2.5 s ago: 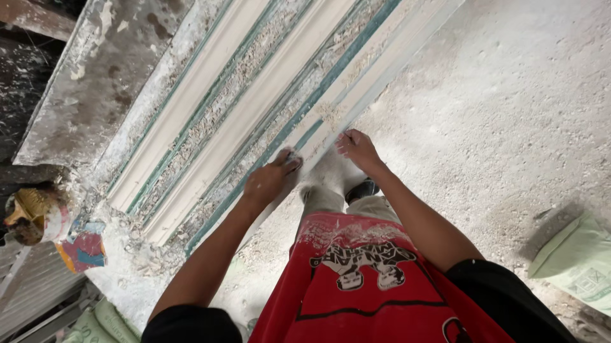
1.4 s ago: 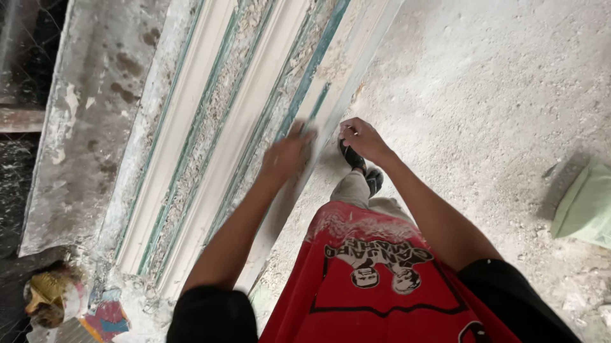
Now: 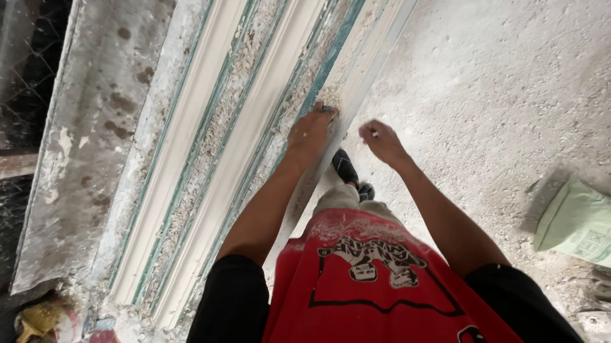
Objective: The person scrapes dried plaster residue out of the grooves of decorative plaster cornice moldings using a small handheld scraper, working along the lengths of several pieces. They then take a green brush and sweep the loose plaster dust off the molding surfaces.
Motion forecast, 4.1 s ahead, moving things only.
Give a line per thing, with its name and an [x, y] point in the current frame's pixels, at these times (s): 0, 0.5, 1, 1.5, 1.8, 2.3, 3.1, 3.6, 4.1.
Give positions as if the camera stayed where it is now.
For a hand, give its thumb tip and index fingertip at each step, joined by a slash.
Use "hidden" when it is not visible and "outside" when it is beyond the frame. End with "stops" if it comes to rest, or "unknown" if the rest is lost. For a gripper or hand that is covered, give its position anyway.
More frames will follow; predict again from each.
small metal scraper with purple handle: [326, 111] [314, 155] [321, 138] [311, 144] [316, 127] [332, 100] [359, 56] [343, 91] [366, 41]
left hand: [320, 125]/[335, 114] [317, 165]/[322, 156] [321, 150]/[330, 138] [305, 156]/[319, 145] [307, 148]/[322, 133] [330, 117]/[338, 102] [364, 67]/[363, 65] [349, 102]/[355, 88] [369, 53]/[377, 46]
right hand: [360, 127]/[361, 132] [352, 121]/[354, 125] [361, 122]/[362, 125] [390, 82]/[388, 86] [387, 39]/[386, 49] [387, 32]/[389, 45] [391, 28]/[395, 45] stops

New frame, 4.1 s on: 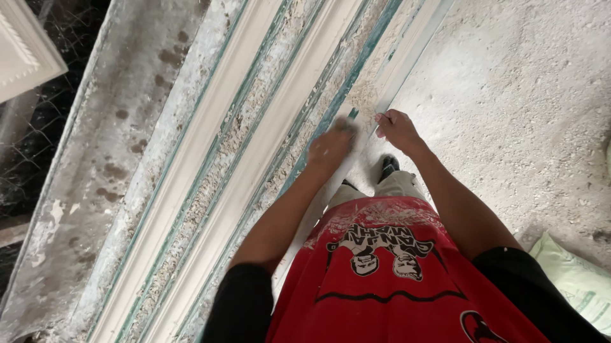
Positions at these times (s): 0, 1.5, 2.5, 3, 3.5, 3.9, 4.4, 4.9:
small metal scraper with purple handle: [347, 127] [352, 114] [377, 77] [376, 76] [391, 53] [391, 52] [397, 42] [425, 6]
left hand: [350, 139]/[358, 131] [341, 130]/[359, 110] [381, 89]/[384, 82] [377, 92]/[383, 80] [383, 73]/[397, 55] [385, 73]/[395, 57] [394, 61]/[402, 45] [423, 21]/[433, 3]
right hand: [373, 113]/[376, 124] [410, 42]/[413, 55] [416, 32]/[422, 48] [414, 42]/[421, 57] [437, 33]/[443, 45] outside outside outside

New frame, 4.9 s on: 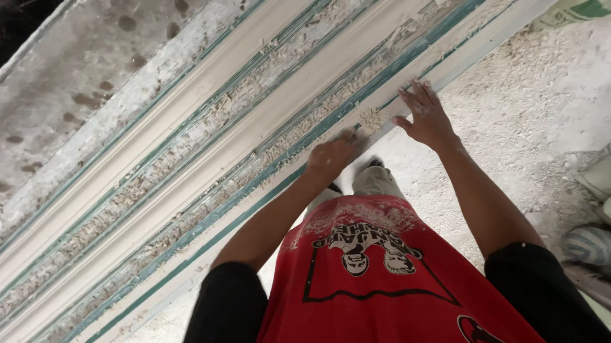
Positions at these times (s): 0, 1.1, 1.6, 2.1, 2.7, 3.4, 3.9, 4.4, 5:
small metal scraper with purple handle: [354, 139] [340, 149] [360, 131] [344, 142] [375, 111] [384, 94] [418, 83] [387, 102] [433, 69]
left hand: [348, 152]/[361, 140] [332, 161]/[350, 146] [351, 142]/[363, 134] [340, 155]/[349, 145] [361, 130]/[373, 118] [379, 109]/[392, 98] [413, 94]/[422, 80] [384, 118]/[391, 107] [430, 77]/[423, 75]
right hand: [391, 119]/[399, 88] [389, 123]/[397, 93] [386, 120]/[397, 88] [388, 123]/[408, 87] [433, 104]/[453, 72] [435, 81]/[451, 40] [437, 76]/[487, 37] [445, 72]/[450, 89] [451, 67]/[448, 79]

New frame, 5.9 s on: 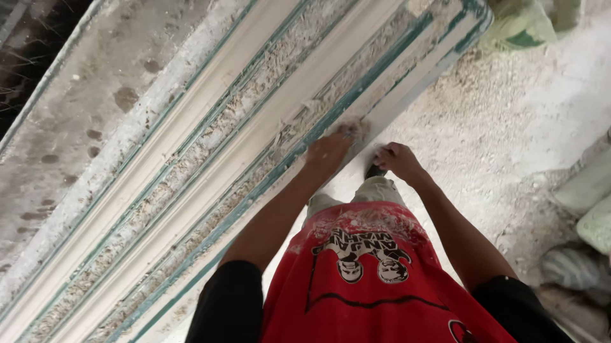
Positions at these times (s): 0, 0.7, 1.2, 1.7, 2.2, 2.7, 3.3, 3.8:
small metal scraper with purple handle: [349, 132] [332, 146] [347, 130] [349, 130] [364, 120] [346, 132] [381, 98] [384, 93]
left hand: [344, 148]/[352, 137] [318, 161]/[339, 146] [337, 148]/[348, 140] [339, 143]/[360, 129] [358, 135]/[371, 121] [337, 147]/[350, 136] [387, 100]/[383, 87] [386, 102]/[392, 87]
right hand: [377, 149]/[376, 154] [433, 54]/[460, 23] [432, 62]/[461, 25] [429, 71]/[457, 29] [428, 75]/[454, 34] [423, 77]/[452, 36] [418, 76]/[471, 33] [417, 84]/[471, 49]

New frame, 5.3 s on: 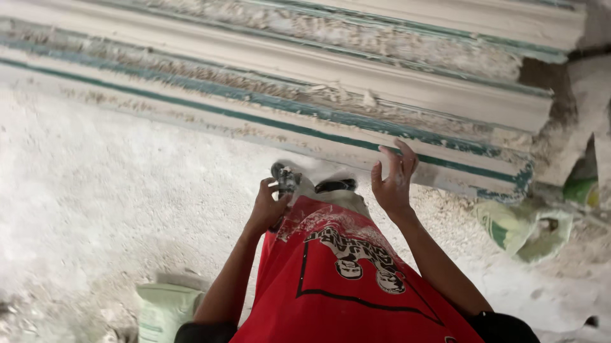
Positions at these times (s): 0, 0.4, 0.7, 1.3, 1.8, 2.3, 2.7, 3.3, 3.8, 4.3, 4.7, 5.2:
small metal scraper with purple handle: [285, 182] [284, 158] [245, 163] [153, 192] [109, 155] [95, 104] [44, 105] outside outside outside outside outside
left hand: [289, 194]/[274, 178] [285, 155]/[283, 147] [248, 181]/[238, 161] [165, 204]/[154, 198] [113, 161]/[102, 160] [70, 91]/[77, 89] [38, 119]/[47, 109] outside outside outside outside outside
right hand: [376, 162]/[382, 151] [360, 173]/[363, 165] [315, 183]/[314, 175] [198, 178]/[198, 177] [140, 146]/[151, 144] [134, 113]/[140, 111] [92, 118]/[103, 117] outside/[4, 75] outside outside outside outside

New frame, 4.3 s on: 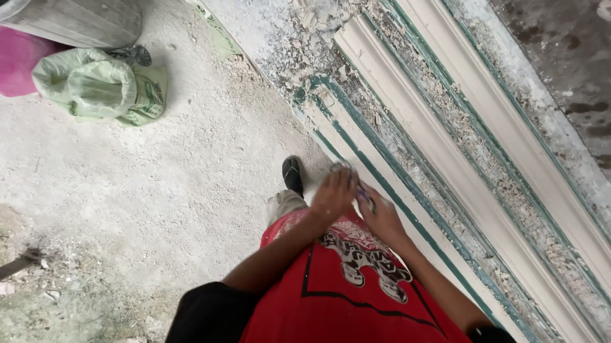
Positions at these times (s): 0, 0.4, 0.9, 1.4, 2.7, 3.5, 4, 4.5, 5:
small metal scraper with purple handle: [354, 185] [335, 162] [326, 149] [335, 162] [315, 135] [317, 162] [307, 144] [297, 130] [314, 141]
left hand: [342, 187]/[350, 168] [327, 166]/[330, 146] [317, 153]/[322, 132] [327, 166]/[330, 145] [313, 143]/[313, 121] [322, 182]/[322, 148] [281, 143]/[311, 152] [274, 119]/[295, 140] [296, 131]/[310, 154]
right hand: [359, 198]/[360, 180] [340, 172]/[341, 155] [330, 162]/[333, 143] [339, 173]/[342, 156] [318, 148]/[322, 130] [308, 209]/[318, 184] [337, 227]/[329, 228] [369, 215]/[363, 206] [371, 220]/[367, 207]

